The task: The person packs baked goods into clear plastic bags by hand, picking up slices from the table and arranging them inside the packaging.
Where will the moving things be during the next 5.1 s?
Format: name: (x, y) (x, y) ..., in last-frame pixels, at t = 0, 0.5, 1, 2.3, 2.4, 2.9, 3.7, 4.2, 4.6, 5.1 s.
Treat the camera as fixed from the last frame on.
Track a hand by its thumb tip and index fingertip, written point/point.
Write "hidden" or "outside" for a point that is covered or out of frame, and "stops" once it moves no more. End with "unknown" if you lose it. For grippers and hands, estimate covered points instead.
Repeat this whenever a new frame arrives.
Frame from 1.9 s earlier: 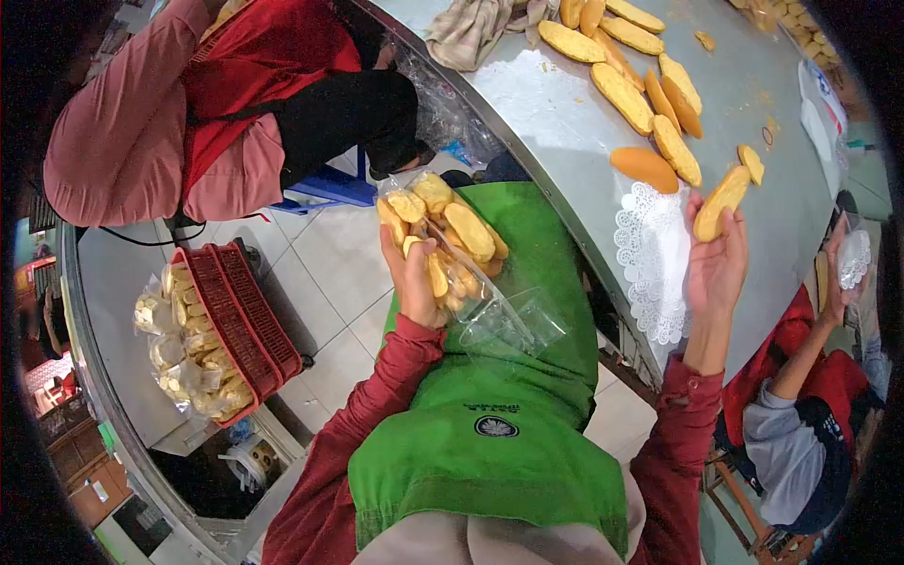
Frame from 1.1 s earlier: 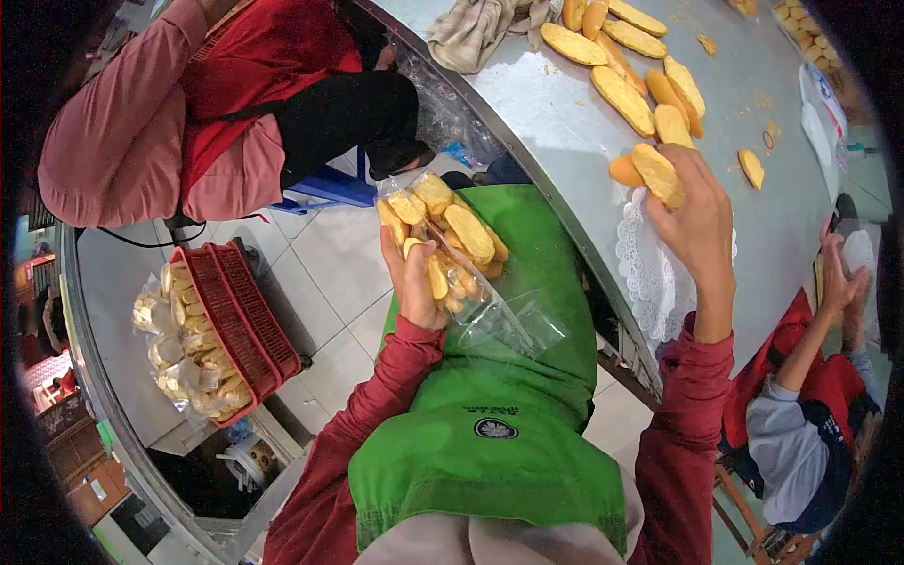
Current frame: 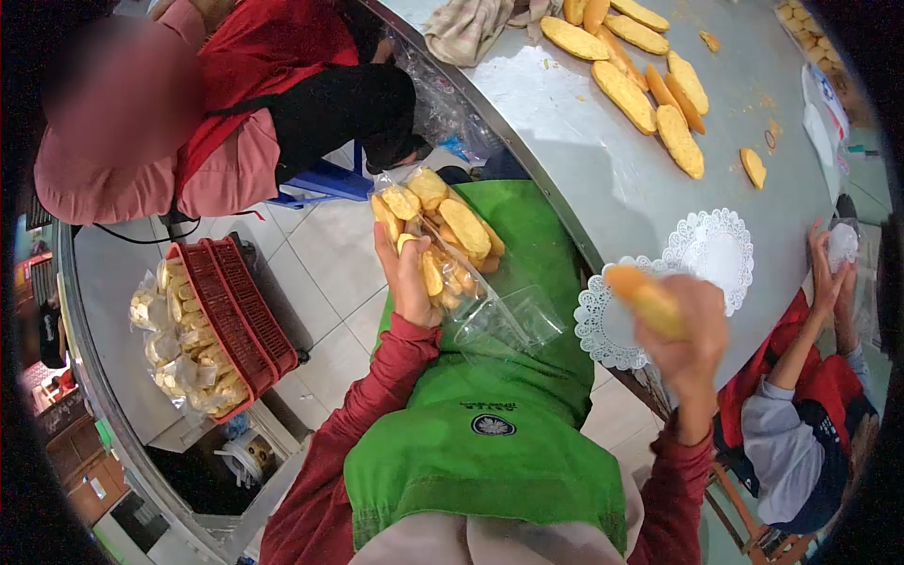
clear plastic bag of bread slices: (455, 251) (454, 250) (452, 253) (440, 258) (439, 258) (437, 259) (448, 262) (448, 267) stops
yellow oval bread slice: (658, 308) (752, 265) (670, 343) (458, 272) (458, 273) (451, 275) (439, 265) (445, 245) (446, 253) (448, 258)
orange-brown crust slice: (627, 282) (738, 233) (723, 251) stops
left hand: (416, 241)/(382, 220) (415, 241)/(383, 221) (420, 238)/(386, 221) (412, 255)/(381, 230) (411, 256)/(380, 230) (410, 261)/(377, 235) (405, 260)/(379, 239) (436, 247)/(381, 223) (434, 257)/(387, 224) (437, 263)/(388, 228)
right hand: (652, 309)/(667, 282) (734, 259)/(757, 254) (679, 333)/(685, 316) (498, 302)/(474, 267) (499, 302)/(473, 267) (503, 308)/(460, 275) (464, 301)/(450, 275) (441, 318)/(440, 280) (440, 337)/(438, 295) (448, 336)/(448, 308)

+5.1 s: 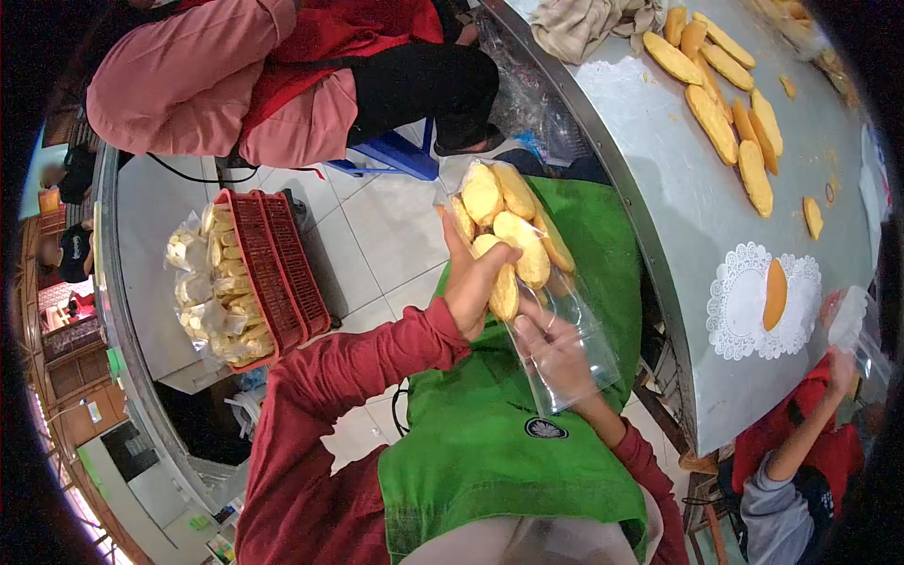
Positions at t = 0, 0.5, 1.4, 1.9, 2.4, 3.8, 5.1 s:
clear plastic bag of bread slices: (520, 264) (521, 265) (525, 267) (528, 246) (513, 210) (454, 172) (472, 216)
yellow oval bread slice: (523, 249) (519, 250) (520, 255) (530, 235) (511, 181) hidden hidden
left hand: (514, 251)/(465, 208) (513, 258)/(456, 212) (487, 242)/(468, 213) (449, 197)/(494, 179) (426, 173)/(468, 142) (380, 134)/(408, 125) (396, 177)/(432, 163)
right hand: (510, 327)/(512, 300) (538, 289)/(539, 280) (547, 296)/(532, 270) (552, 284)/(534, 255) (534, 242)/(513, 215) (595, 325)/(604, 295) (739, 75)/(743, 60)

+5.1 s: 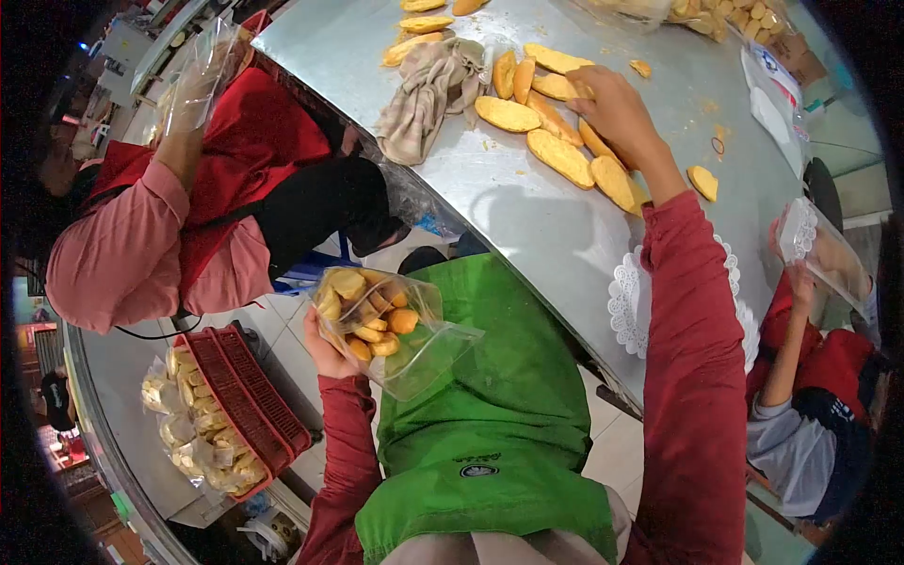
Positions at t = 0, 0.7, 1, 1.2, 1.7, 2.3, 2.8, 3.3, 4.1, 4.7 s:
orange-brown crust slice: (684, 271) (684, 271) (684, 271) (684, 271) (684, 271) (684, 271) (693, 234) (733, 263) (712, 300) (688, 304)
white paper doily: (631, 301) (631, 301) (631, 301) (631, 301) (631, 301) (685, 338) (666, 310) stops
left hand: (310, 308)/(335, 287) (315, 307)/(345, 289) (312, 316)/(337, 298) (314, 320)/(340, 298) (348, 312)/(343, 291) (348, 299)/(370, 280) (316, 308)/(345, 284) (316, 306)/(344, 287) (310, 313)/(337, 285) (306, 320)/(334, 293)
right hand: (575, 93)/(576, 74) (682, 63)/(657, 21) (877, 242)/(874, 199) (825, 201)/(829, 179) (731, 388)/(742, 324) (680, 353)/(700, 305) (690, 244)/(706, 222) (715, 269)/(734, 240) (692, 310)/(717, 275) (610, 139)/(613, 121)

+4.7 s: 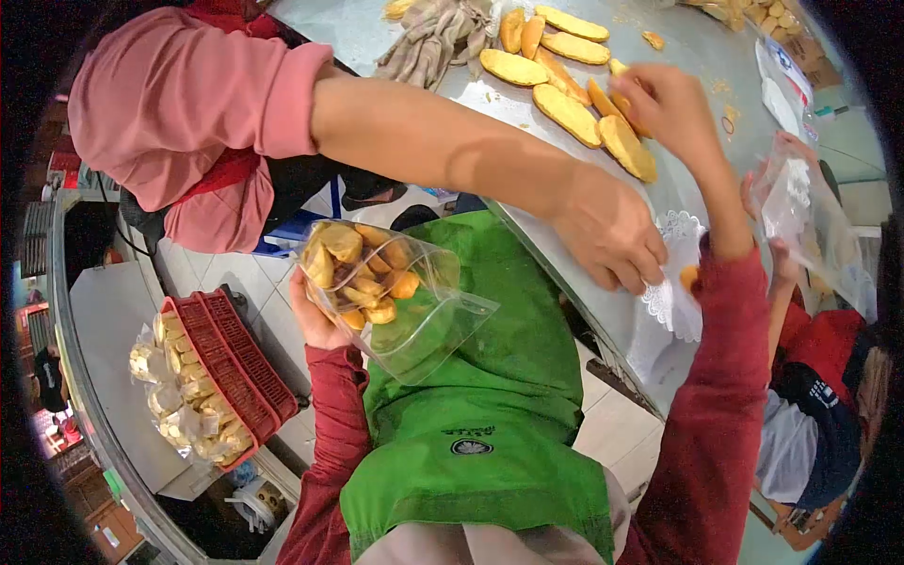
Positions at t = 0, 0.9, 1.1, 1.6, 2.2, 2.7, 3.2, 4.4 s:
long golden bread slice: (562, 76) (562, 76) (562, 76) (561, 54) (605, 102) (426, 320) (393, 290) hidden
pale oval bread slice: (624, 78) (648, 86) stops
left hand: (294, 272)/(325, 244) (296, 271)/(328, 249) (307, 259)/(338, 244) (291, 279)/(321, 250) (292, 269)/(315, 243) (302, 265)/(330, 239) (318, 261)/(346, 238) (336, 260)/(361, 237)
right hand: (620, 99)/(624, 83) (692, 20)/outside (730, 71)/(712, 41) (568, 62)/(572, 41) (610, 100)/(593, 64) (467, 330)/(432, 312) (425, 310)/(399, 277) (424, 322)/(400, 298)

